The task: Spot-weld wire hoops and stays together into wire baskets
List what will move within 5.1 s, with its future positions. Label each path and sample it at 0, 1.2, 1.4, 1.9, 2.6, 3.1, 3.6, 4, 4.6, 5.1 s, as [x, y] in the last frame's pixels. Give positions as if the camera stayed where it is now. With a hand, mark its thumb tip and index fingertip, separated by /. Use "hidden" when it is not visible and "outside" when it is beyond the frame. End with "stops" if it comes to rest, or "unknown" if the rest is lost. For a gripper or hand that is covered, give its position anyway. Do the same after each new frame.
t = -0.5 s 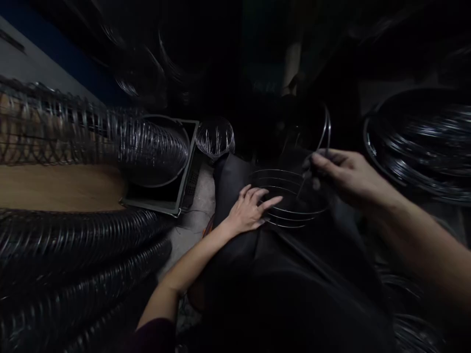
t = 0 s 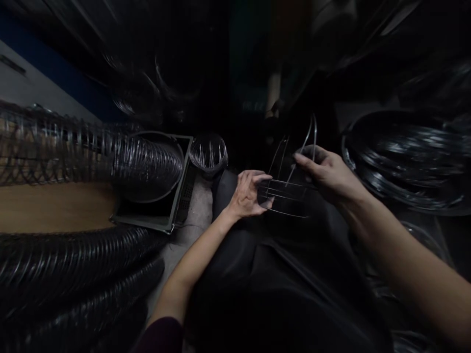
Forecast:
round wire basket: [283, 196] [280, 131] [278, 129] [280, 132] [271, 130] [275, 133] [267, 159] [287, 158] [304, 255] [287, 242]
curved wire hoop: [313, 140] hidden hidden [311, 98] hidden hidden [312, 110] [317, 123] [325, 169] [295, 164]
left hand: [274, 199]/[273, 175] [277, 132]/[270, 105] [276, 130]/[271, 104] [271, 136]/[259, 105] [263, 131]/[243, 100] [262, 130]/[247, 102] [241, 140]/[241, 118] [297, 143]/[292, 161] [289, 165]/[283, 177] [270, 167]/[267, 168]
right hand: [291, 155]/[296, 158] [286, 79]/[300, 88] unknown

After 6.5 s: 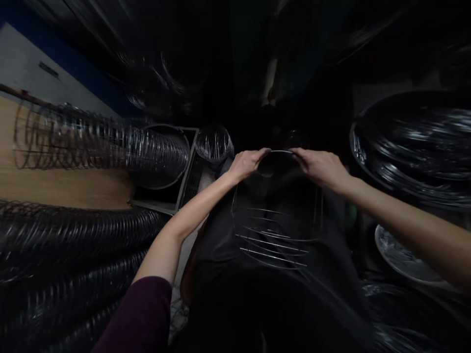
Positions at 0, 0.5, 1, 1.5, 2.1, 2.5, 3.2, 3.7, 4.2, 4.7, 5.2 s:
round wire basket: [274, 232] [272, 222] [275, 214] [279, 208] [279, 208] [280, 203] [280, 198] [271, 198] [274, 185] [257, 171] [248, 181]
curved wire hoop: [285, 151] [278, 126] [278, 103] [277, 100] [276, 98] [280, 96] [286, 95] [290, 103] [335, 87] [296, 144] [288, 170]
left hand: [266, 156]/[272, 150] [260, 133]/[265, 129] [253, 110]/[260, 104] [260, 105]/[262, 100] [261, 102]/[260, 101] [260, 102]/[256, 106] [258, 101]/[251, 110] [256, 108]/[251, 117] [223, 183]/[237, 188] [225, 167]/[229, 174] [220, 177]/[223, 183]
right hand: [297, 159]/[291, 151] [300, 138]/[286, 125] [300, 113]/[286, 106] [292, 108]/[282, 101] [289, 105]/[283, 100] [291, 103]/[288, 98] [300, 102]/[300, 113] [305, 119]/[306, 133] [352, 112]/[337, 123] unknown

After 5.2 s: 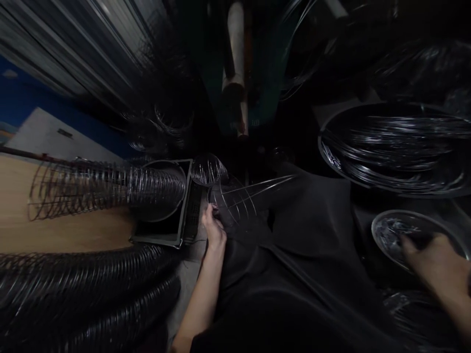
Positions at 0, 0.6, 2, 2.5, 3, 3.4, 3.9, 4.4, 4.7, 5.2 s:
round wire basket: [237, 201] [225, 167] [217, 161] [218, 161] [213, 161] [229, 174] [245, 172] [246, 190] [237, 190] [227, 174]
curved wire hoop: [269, 186] [251, 147] [241, 141] [239, 137] [234, 142] [255, 138] [278, 135] [272, 161] [253, 166] [249, 154]
short metal pin: hidden [266, 147] [242, 136] hidden hidden hidden hidden hidden hidden hidden
left hand: [211, 202]/[216, 207] [205, 167]/[215, 180] [200, 158]/[208, 171] [197, 155]/[203, 169] [194, 158]/[203, 170] [238, 199]/[238, 204] [211, 176]/[219, 180] [219, 188]/[224, 198] [220, 185]/[224, 192] [218, 176]/[218, 184]
right hand: [397, 236]/[404, 235] [263, 151]/[270, 151] [243, 137]/[248, 138] [256, 141]/[258, 143] [228, 165]/[235, 169] [239, 153]/[243, 157] [273, 204]/[263, 198] [383, 237]/[406, 250] [386, 240]/[415, 250] [291, 166]/[295, 168]

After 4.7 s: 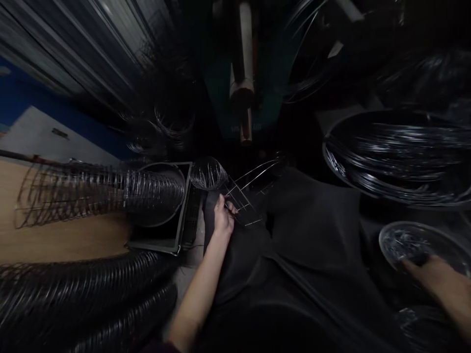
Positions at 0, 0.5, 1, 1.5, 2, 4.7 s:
round wire basket: [241, 199] [232, 183] [221, 177] [218, 175] [219, 174] hidden
curved wire hoop: [259, 174] [256, 163] [249, 159] [245, 155] [245, 151] hidden
short metal pin: hidden [304, 178] [256, 152] [251, 147] [250, 143] hidden
left hand: [224, 193]/[228, 200] [223, 185]/[221, 192] [213, 182]/[213, 188] [212, 177]/[211, 186] [208, 171]/[209, 182] [161, 310]/[158, 293]
right hand: [398, 255]/[431, 268] [302, 177]/[304, 178] [254, 154]/[260, 154] [249, 149]/[259, 150] [249, 145]/[255, 145] [281, 209]/[283, 208]

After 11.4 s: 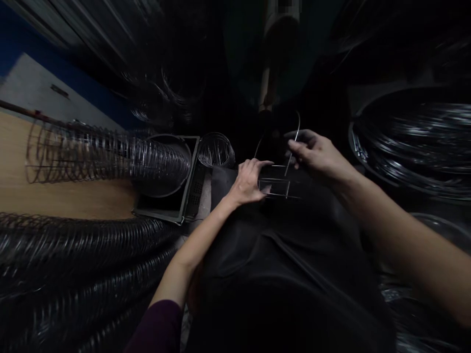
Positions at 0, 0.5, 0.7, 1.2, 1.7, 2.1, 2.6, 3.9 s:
round wire basket: [278, 181] [279, 175] [272, 158] [266, 138] [264, 133] [264, 127] [267, 133] hidden
curved wire hoop: [297, 135] [290, 127] [285, 104] [275, 107] [279, 106] [278, 101] [281, 102] hidden
left hand: [272, 189]/[272, 166] [270, 177]/[268, 157] [266, 162]/[262, 140] [263, 140]/[257, 117] [261, 134]/[255, 110] [260, 128]/[255, 105] [257, 129]/[250, 105] unknown
right hand: [283, 143]/[286, 139] [278, 126]/[282, 126] [273, 102]/[279, 104] [265, 81]/[273, 84] [261, 75]/[273, 79] [261, 73]/[276, 78] [286, 66]/[290, 71] outside

